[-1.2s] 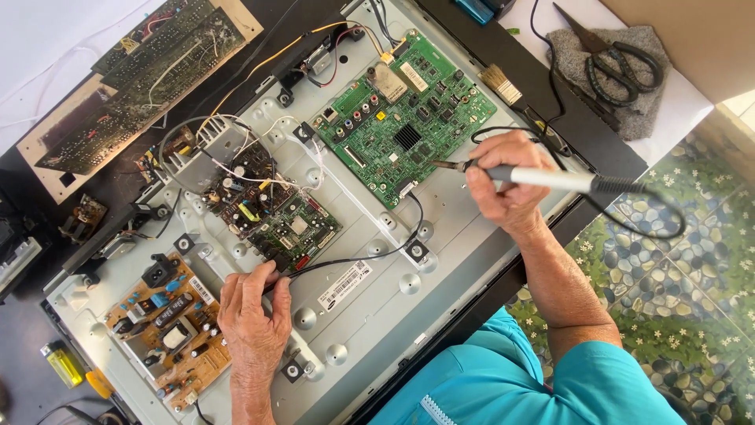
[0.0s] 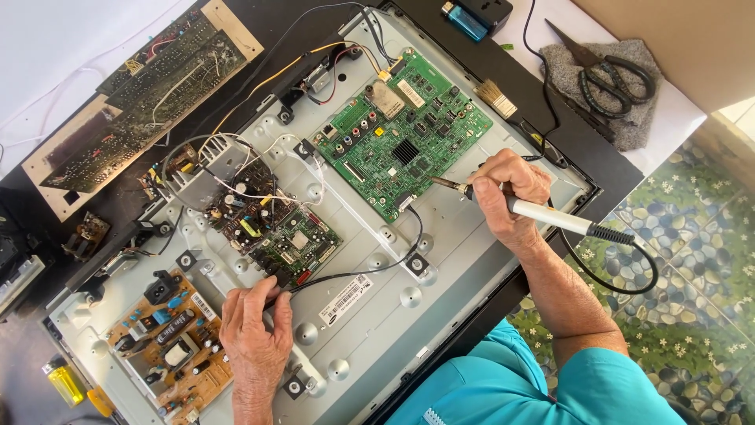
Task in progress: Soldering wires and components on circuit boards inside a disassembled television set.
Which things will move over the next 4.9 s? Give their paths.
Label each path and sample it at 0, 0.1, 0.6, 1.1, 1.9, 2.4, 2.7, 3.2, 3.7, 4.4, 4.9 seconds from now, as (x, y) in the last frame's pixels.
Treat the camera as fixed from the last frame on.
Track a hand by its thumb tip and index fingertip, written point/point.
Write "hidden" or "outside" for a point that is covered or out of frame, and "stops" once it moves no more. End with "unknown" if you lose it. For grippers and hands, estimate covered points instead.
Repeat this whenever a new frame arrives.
white and black soldering iron: (533, 211) (535, 208) (535, 206) (536, 206) (540, 198) (533, 192) (520, 193) (517, 194) (501, 215) (493, 227) (495, 227)
right hand: (477, 176)/(489, 188) (478, 172)/(489, 187) (475, 171)/(489, 186) (478, 171)/(490, 185) (482, 168)/(490, 181) (472, 165)/(486, 179) (460, 167)/(475, 178) (460, 174)/(469, 182) (443, 190)/(462, 192) (436, 209)/(458, 200) (432, 211)/(457, 202)

